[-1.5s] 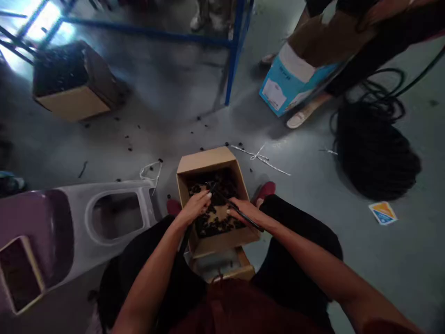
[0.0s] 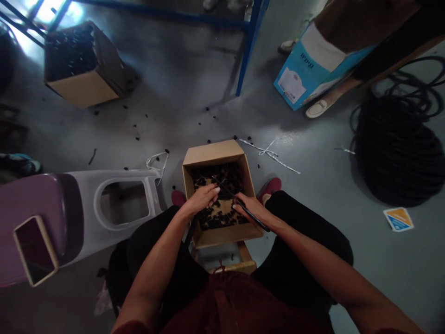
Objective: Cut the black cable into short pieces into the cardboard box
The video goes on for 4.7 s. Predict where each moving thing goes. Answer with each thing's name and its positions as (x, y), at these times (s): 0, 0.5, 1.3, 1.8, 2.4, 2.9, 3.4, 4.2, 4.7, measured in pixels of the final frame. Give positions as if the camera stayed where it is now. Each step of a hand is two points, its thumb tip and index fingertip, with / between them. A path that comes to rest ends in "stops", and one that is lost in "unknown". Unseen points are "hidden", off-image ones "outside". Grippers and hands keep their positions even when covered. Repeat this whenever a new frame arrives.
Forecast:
black cable: (192, 227) (201, 223) (199, 227) (203, 231) stops
left hand: (222, 189)/(216, 197) (221, 186)/(224, 191) (221, 186)/(221, 189) (221, 188)/(223, 191) (222, 190)/(220, 199) (221, 192)/(218, 199) (223, 192)/(220, 200) (223, 195)/(221, 202) (224, 199)/(222, 203)

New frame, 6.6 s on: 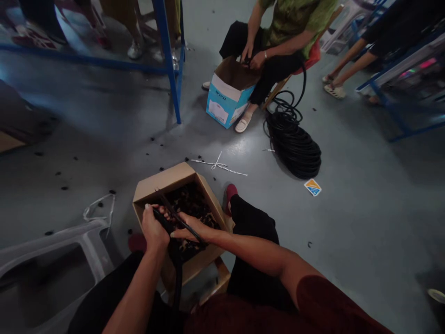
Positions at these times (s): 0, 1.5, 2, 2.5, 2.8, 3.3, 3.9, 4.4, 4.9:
large black scissors: (177, 217) (195, 193) (193, 194) (198, 196) (176, 210) (203, 186) (199, 177) stops
black cable: (177, 262) (190, 240) (181, 258) (170, 252) (177, 251) (177, 252) (184, 239) (174, 243) (184, 239)
left hand: (151, 202)/(158, 207) (169, 202)/(173, 201) (192, 221)/(183, 198) (180, 208)/(177, 201) (190, 206)/(185, 205) (188, 208)/(198, 210) (186, 209)/(201, 217) (189, 208)/(187, 205) (198, 208)/(198, 213)
right hand: (170, 237)/(171, 221) (184, 206)/(186, 197) (185, 204)/(188, 196) (189, 205)/(191, 196) (188, 222)/(180, 205) (196, 196)/(198, 187) (195, 192)/(188, 179) (190, 186)/(188, 176) (188, 190)/(191, 178)

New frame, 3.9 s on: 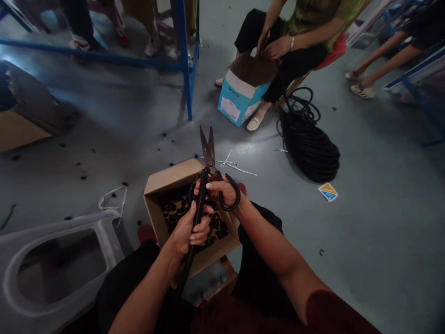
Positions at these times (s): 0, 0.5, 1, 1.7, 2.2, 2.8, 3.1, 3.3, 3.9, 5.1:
large black scissors: (212, 170) (211, 170) (209, 170) (211, 173) (210, 180) (208, 188) (202, 206) stops
black cable: (195, 232) (184, 235) (193, 232) (188, 228) (187, 213) (173, 187) (169, 196) (172, 197) (177, 196) (182, 198)
left hand: (198, 202)/(212, 212) (200, 201)/(197, 199) (209, 203)/(208, 207) (205, 200)/(204, 204) (197, 195)/(198, 199) (172, 194)/(173, 188) (170, 199)/(172, 194) (174, 200)/(176, 195) (176, 201)/(179, 196) (182, 202)/(182, 198)
right hand: (207, 185)/(200, 172) (201, 179)/(200, 169) (199, 184)/(202, 172) (197, 183)/(202, 175) unknown

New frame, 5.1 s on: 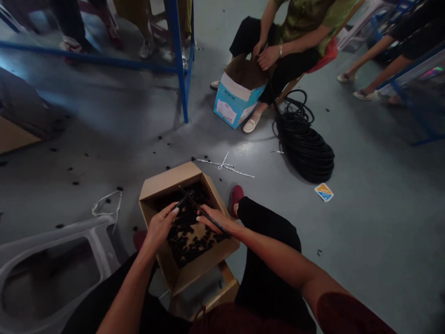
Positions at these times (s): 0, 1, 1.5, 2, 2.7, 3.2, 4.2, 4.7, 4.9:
left hand: (179, 209)/(179, 204) (185, 205)/(187, 201) (186, 206)/(187, 202) (186, 208)/(187, 207) (185, 209)/(186, 204) (182, 209)/(184, 207) (180, 210)/(184, 212) (181, 211)/(182, 208) (181, 211)/(183, 208)

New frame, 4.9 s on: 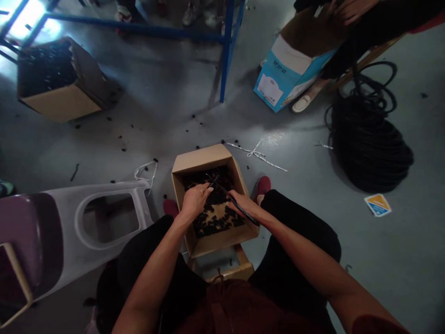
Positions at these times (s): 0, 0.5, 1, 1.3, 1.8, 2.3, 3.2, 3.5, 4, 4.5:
large black scissors: (230, 197) (230, 198) (230, 201) (229, 202) (233, 191) (237, 176) (238, 169) (233, 171) (246, 166) (246, 168)
black cable: (211, 186) (210, 187) (210, 189) (210, 191) (211, 188) (206, 222) (227, 219) (229, 220) (229, 222) (204, 225)
left hand: (211, 188)/(212, 186) (210, 189)/(212, 190) (210, 191)/(211, 194) (209, 193)/(209, 197) (214, 190)/(216, 189) (223, 187)/(222, 175) (225, 171)/(221, 170) (225, 170)/(222, 171) (237, 191)/(229, 182) (230, 188)/(231, 184)
right hand: (228, 203)/(227, 199) (231, 204)/(229, 202) (231, 206)/(229, 204) (231, 208)/(229, 205) (231, 198)/(230, 195) (228, 185)/(230, 178) (226, 183)/(228, 175) (224, 187)/(224, 176) (232, 172)/(236, 166) (233, 170)/(235, 170)

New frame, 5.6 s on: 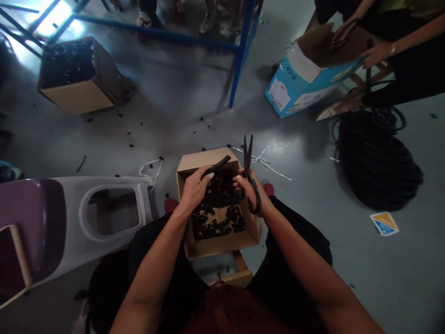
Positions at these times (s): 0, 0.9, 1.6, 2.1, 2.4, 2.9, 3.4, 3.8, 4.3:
large black scissors: (248, 173) (230, 190) (231, 189) (230, 190) (231, 191) (232, 196) stops
black cable: (214, 167) (209, 173) (210, 173) (211, 176) (211, 176) (212, 180) stops
left hand: (213, 174)/(216, 168) (206, 178)/(211, 172) (207, 178)/(212, 173) (207, 181)/(213, 176) (208, 181)/(213, 175) (206, 186)/(210, 181) (210, 182)/(214, 181) (211, 183)/(214, 183) (211, 187)/(212, 187)
right hand: (236, 178)/(240, 173) (223, 199)/(225, 191) (224, 197)/(224, 193) (223, 199)/(225, 193) (226, 196)/(227, 195) (229, 201)/(229, 200) (231, 200)/(229, 198) (228, 202)/(228, 198) (228, 203)/(228, 198)

